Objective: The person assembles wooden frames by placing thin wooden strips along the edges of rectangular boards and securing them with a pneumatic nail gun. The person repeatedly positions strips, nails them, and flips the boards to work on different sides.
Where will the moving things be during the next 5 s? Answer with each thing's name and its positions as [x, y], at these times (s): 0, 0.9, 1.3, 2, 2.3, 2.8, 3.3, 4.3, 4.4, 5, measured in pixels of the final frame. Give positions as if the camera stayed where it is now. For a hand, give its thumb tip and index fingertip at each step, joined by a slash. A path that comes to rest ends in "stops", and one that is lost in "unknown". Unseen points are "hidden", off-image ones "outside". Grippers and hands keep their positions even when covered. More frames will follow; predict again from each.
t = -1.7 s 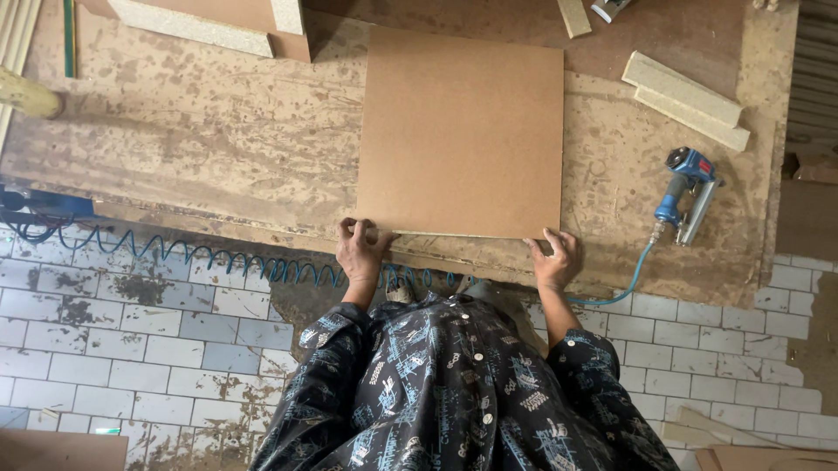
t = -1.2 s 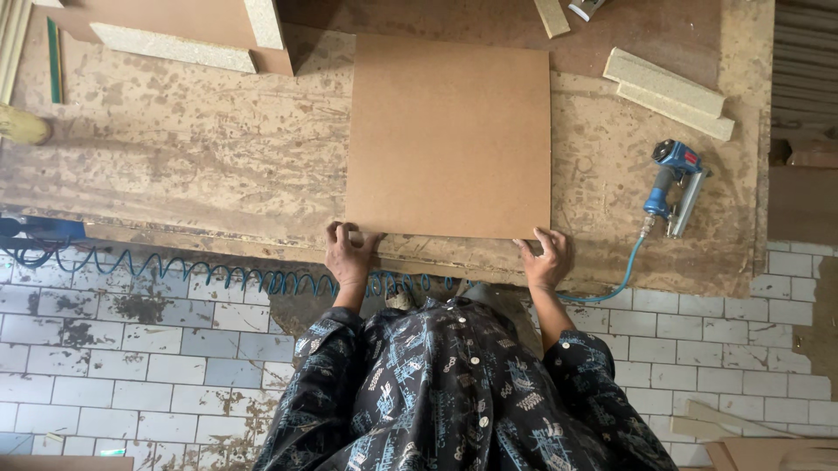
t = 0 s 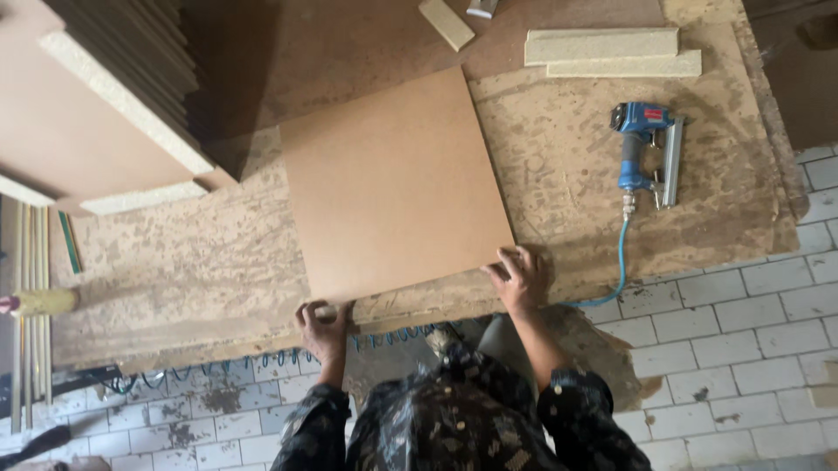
square brown board: [394, 184] [411, 199] stops
blue pneumatic nail gun: [644, 148] [644, 148] [651, 147] [662, 146] [660, 153] [621, 203] [449, 288] [456, 277] [457, 276] [495, 265]
left hand: [349, 303]/[324, 304] [377, 308]/[340, 288] [408, 271]/[395, 246] [425, 300]/[412, 283] [427, 303]/[415, 286] [425, 305]/[415, 290] [415, 303]/[395, 275] [422, 303]/[400, 271] stops
right hand: [484, 267]/[501, 252] [626, 194]/[661, 163] [629, 173]/[659, 146] [627, 175]/[671, 148] [624, 183]/[669, 153] [598, 223]/[618, 211] [453, 311]/[453, 297] [459, 303]/[459, 283] [461, 303]/[462, 282] [497, 293]/[497, 276]

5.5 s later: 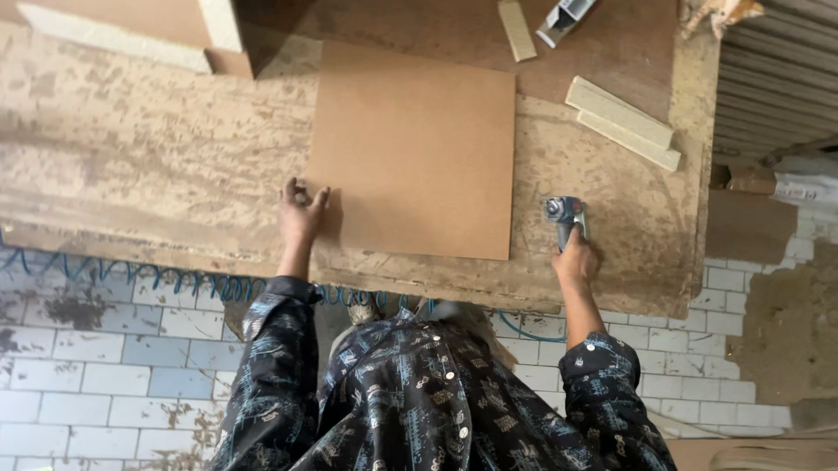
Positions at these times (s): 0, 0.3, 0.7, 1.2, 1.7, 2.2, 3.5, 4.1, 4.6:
square brown board: [412, 149] [402, 163] [415, 148] [444, 114] [430, 113] [408, 106] [413, 118] stops
blue pneumatic nail gun: [566, 222] [574, 228] [574, 228] [574, 228] [574, 228] [574, 228] [574, 228] [571, 218] [439, 220]
pale wooden strip: [618, 114] [618, 114] [618, 114] [586, 137] [403, 228] [408, 221] hidden hidden hidden
left hand: [327, 192]/[294, 181] [322, 206]/[325, 220] [443, 259]/[446, 274] [463, 221]/[460, 236] [335, 244]/[322, 231] [325, 200]/[300, 184] [349, 219]/[318, 209] [414, 220]/[400, 187] [416, 221]/[402, 188]
right hand: [551, 247]/[575, 223] [485, 249]/[510, 231] [553, 152]/[577, 123] [596, 165]/[610, 145] [430, 236]/[441, 207] [478, 228]/[494, 195] [480, 227]/[505, 211] [545, 223]/[570, 215] [442, 239]/[448, 227]

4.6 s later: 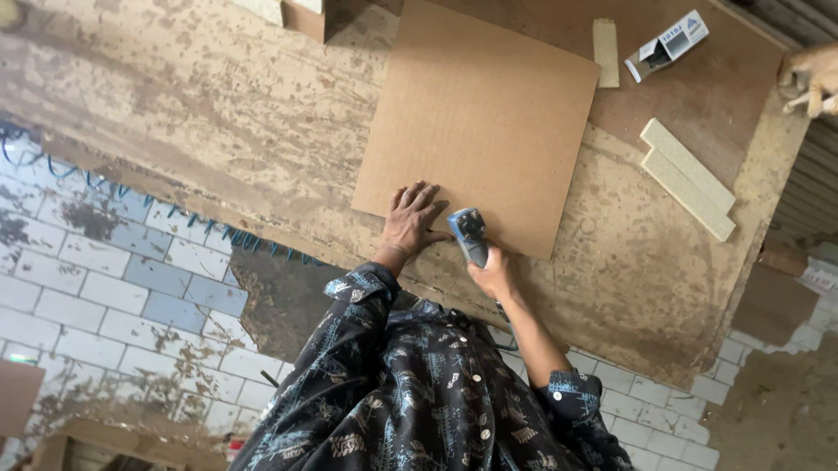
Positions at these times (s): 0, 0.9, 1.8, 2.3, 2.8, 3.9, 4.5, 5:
square brown board: [477, 127] [483, 131] [439, 145] [478, 119] [480, 116] [438, 135] [455, 138] [454, 136]
blue pneumatic nail gun: [471, 239] [586, 256] [594, 280] stops
pale wooden strip: [687, 196] [687, 196] [687, 196] [657, 216] [450, 258] [399, 237] hidden hidden
left hand: [450, 238]/[445, 200] [404, 198]/[372, 170] [458, 262]/[457, 280] [480, 237]/[483, 249] [357, 233]/[360, 233] [342, 245]/[319, 218] [357, 220]/[323, 200] [356, 219]/[324, 202]
right hand: [469, 260]/[478, 248] [572, 270]/[593, 258] [636, 233]/[667, 216] [661, 249]/[692, 231] [483, 282]/[498, 256] [483, 266]/[502, 248] [489, 259]/[507, 251] [491, 258]/[509, 251]

